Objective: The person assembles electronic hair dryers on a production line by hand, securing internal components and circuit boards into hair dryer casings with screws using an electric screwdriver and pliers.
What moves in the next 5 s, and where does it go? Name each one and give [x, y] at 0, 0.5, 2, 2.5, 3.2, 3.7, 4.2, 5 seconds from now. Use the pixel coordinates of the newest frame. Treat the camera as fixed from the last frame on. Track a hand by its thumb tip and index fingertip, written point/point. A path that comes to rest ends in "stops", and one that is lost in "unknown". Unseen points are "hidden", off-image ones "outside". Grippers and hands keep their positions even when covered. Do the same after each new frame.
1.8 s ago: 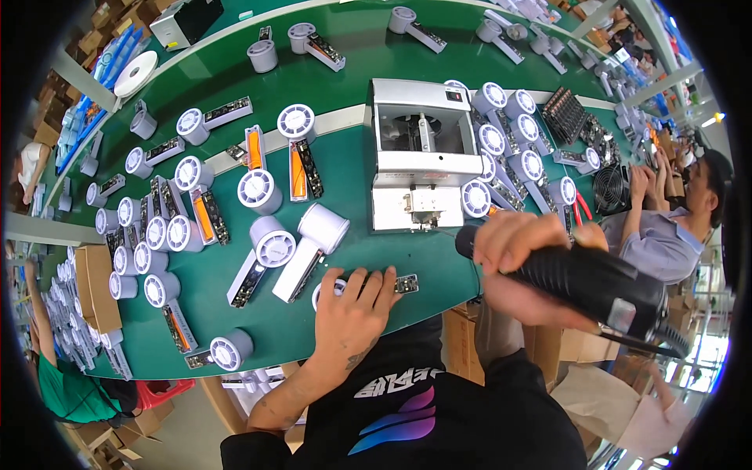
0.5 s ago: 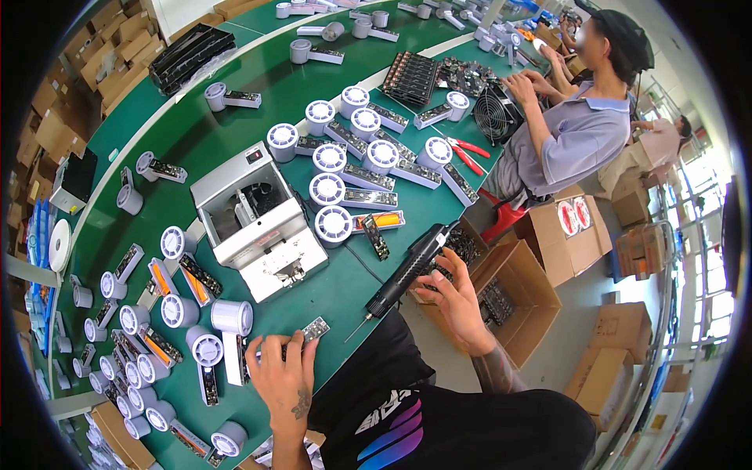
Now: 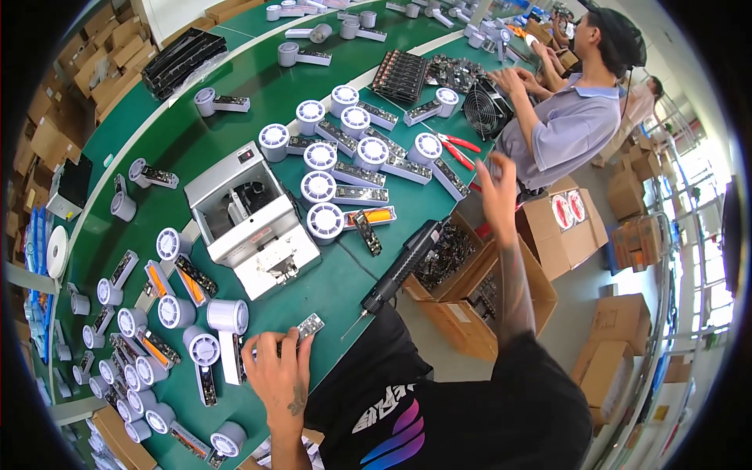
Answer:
black electric screwdriver: [402, 267] [402, 267] [402, 267] [402, 267] [402, 267] [402, 267] [404, 259] [433, 228]
red-handled pliers: [455, 146] [448, 140] [320, 286] [324, 284] [338, 212] [456, 133] [444, 139] [444, 139]
left hand: [307, 343]/[294, 335] [395, 303]/[383, 279] [313, 353]/[302, 338] [304, 356]/[294, 340] [299, 360]/[292, 346] [300, 374]/[295, 360] [378, 289]/[370, 266] [299, 355]/[291, 345]
right hand: [477, 169]/[487, 159] [448, 145]/[461, 140] [328, 293]/[347, 287] [330, 287]/[346, 282] [348, 175]/[324, 210] [460, 144]/[471, 129] [451, 270]/[429, 287] [472, 266]/[368, 189]

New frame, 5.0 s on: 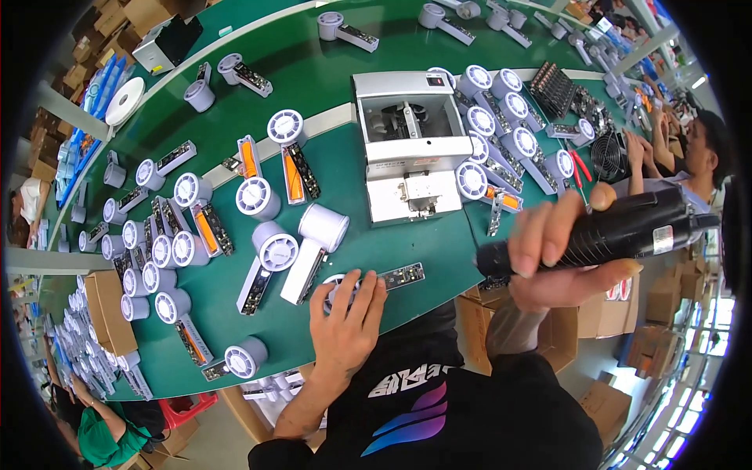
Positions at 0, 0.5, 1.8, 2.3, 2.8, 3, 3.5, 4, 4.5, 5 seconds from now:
black electric screwdriver: [599, 235] [515, 135] [569, 175] [528, 189] [512, 206] [515, 206] [518, 244] [573, 210] [510, 187] [457, 214]
lavender dryer casing with circuit board: [371, 284] [371, 283] [370, 281] [371, 279] [371, 280] [371, 279] [371, 280] [383, 275] stops
left hand: [378, 298]/[377, 285] [378, 296]/[378, 285] [376, 295]/[378, 285] [379, 291]/[378, 283] [378, 293]/[377, 284] [376, 293]/[378, 282] [377, 291]/[378, 284] [389, 290]/[391, 277] [390, 288]/[366, 252] [388, 288]/[360, 252]
right hand: [636, 276]/[596, 179] [513, 172]/[466, 112] [603, 242]/[525, 122] [538, 218]/[486, 152] [532, 230]/[478, 176] [538, 233]/[482, 176] [522, 283]/[484, 208] [594, 250]/[546, 143] [503, 213]/[462, 147] [430, 256]/[408, 197]

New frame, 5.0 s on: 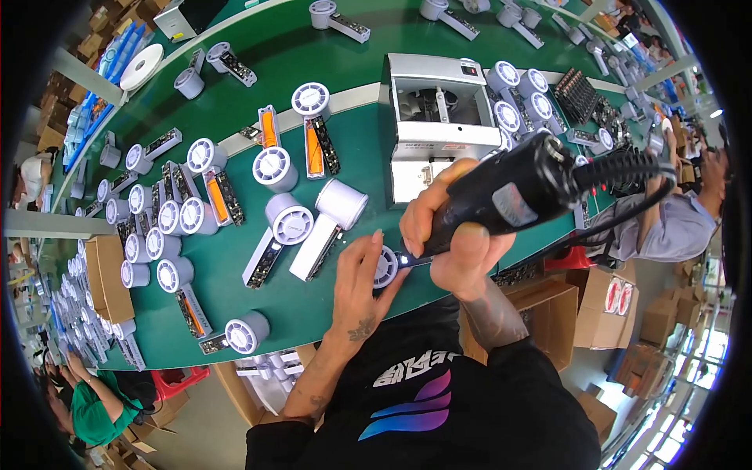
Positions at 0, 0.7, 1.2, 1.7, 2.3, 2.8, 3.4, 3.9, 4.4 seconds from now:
black electric screwdriver: [496, 197] [580, 160] [537, 206] [499, 240] [566, 281] [481, 254] [476, 250] [585, 268] [537, 117]
lavender dryer casing with circuit board: [402, 261] [406, 260] [405, 258] [399, 262] [322, 281] [266, 74] [249, 84] stops
lavender dryer casing with circuit board: [230, 62] [230, 62] [230, 62] [230, 62] [230, 62] [230, 62] [197, 56] [323, 244] [380, 259]
left hand: [401, 273]/[378, 232] [399, 272]/[372, 231] [403, 270]/[380, 229] [400, 271]/[382, 228] [325, 288]/[314, 247] [265, 86]/[263, 71] [202, 90]/[205, 83] [304, 260]/[303, 221] [397, 257]/[391, 239]
right hand: [464, 236]/[439, 179] [598, 181]/[545, 102] [564, 239]/[498, 159] [480, 291]/[449, 204] [609, 278]/[574, 248] [502, 248]/[462, 238] [495, 247]/[457, 234] [598, 300]/[562, 246] [526, 142]/[487, 96]

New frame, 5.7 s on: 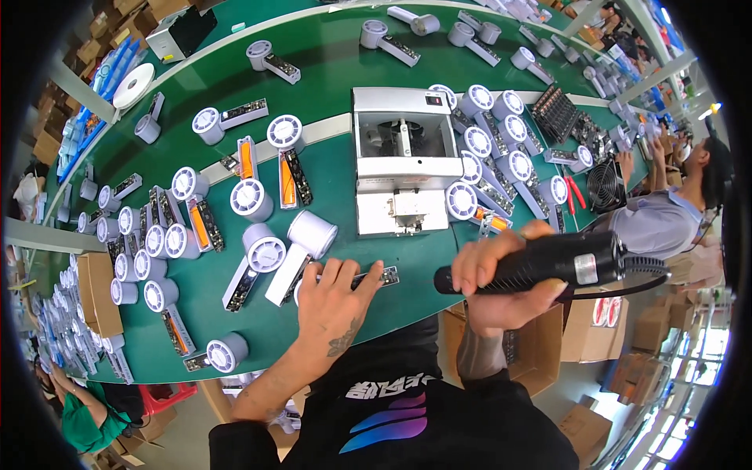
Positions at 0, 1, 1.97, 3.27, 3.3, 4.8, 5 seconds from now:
black electric screwdriver: [538, 263] [487, 242] [471, 225] outside outside [452, 219] [434, 216]
lavender dryer casing with circuit board: [348, 283] [343, 285] [342, 285] [334, 296] [336, 295] [357, 287] [355, 288]
left hand: [376, 286]/[377, 266] [374, 286]/[375, 268] [372, 290]/[373, 270] [370, 284]/[378, 261] [371, 285]/[379, 261] [371, 293]/[358, 247] [368, 292]/[356, 242]
right hand: [570, 289]/[523, 219] [491, 272]/[457, 207] [474, 242]/[446, 193] [490, 432]/[511, 414] [487, 438]/[510, 418] [440, 248]/[414, 185] [409, 244]/[389, 187]

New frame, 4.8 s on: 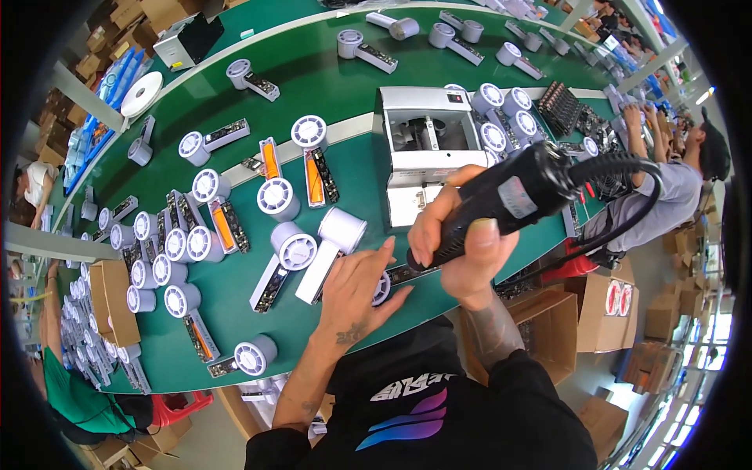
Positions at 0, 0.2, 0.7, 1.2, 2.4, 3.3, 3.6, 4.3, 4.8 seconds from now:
black electric screwdriver: [493, 202] [476, 201] [469, 202] [465, 241] [479, 228] [483, 232] [470, 260] [485, 263] [487, 258]
lavender dryer casing with circuit board: [396, 277] [394, 278] [394, 277] [394, 281] [397, 282] [397, 280] [393, 282] [254, 109] [266, 105]
left hand: [402, 286]/[391, 240] [400, 285]/[390, 235] [398, 284]/[389, 238] [401, 286]/[395, 242] [397, 287]/[402, 245] [397, 287]/[404, 243] [396, 289]/[396, 266] [268, 128]/[251, 108] [235, 94]/[240, 87]
right hand: [490, 226]/[452, 174] [461, 224]/[429, 177] [463, 220]/[430, 176] [431, 281]/[419, 216] [486, 256]/[443, 199] [496, 264]/[453, 204] [437, 305]/[427, 236] [510, 245]/[482, 244] [508, 245]/[477, 240]

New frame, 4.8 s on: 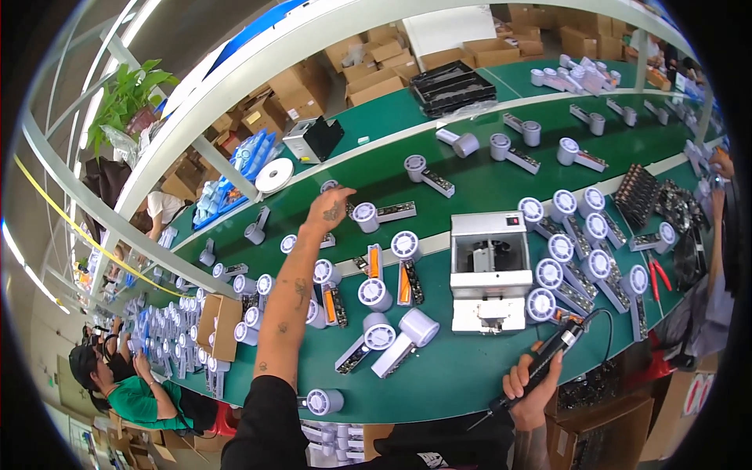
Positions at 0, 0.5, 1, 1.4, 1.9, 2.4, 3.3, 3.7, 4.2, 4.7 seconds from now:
black electric screwdriver: [541, 362] [549, 365] [532, 361] [544, 364] [551, 281] [547, 327] [589, 366] [590, 375] [586, 370] [544, 341]
lavender dryer casing with circuit board: [335, 192] [340, 198] [327, 189] [398, 373] [441, 379] [440, 372] [440, 377] stops
left hand: [349, 200]/[354, 195] [340, 209]/[345, 203] [324, 198]/[325, 186] [388, 386]/[397, 365] [458, 388]/[457, 374] [464, 384]/[463, 370] [464, 393]/[464, 381] stops
right hand: [563, 350]/[534, 345] [567, 358]/[540, 348] [548, 350]/[521, 345] [576, 351]/[545, 347] [540, 312]/[532, 244] [551, 352]/[534, 288] [624, 391]/[596, 330] [629, 392]/[601, 340] [622, 390]/[596, 332] [544, 366]/[535, 311]

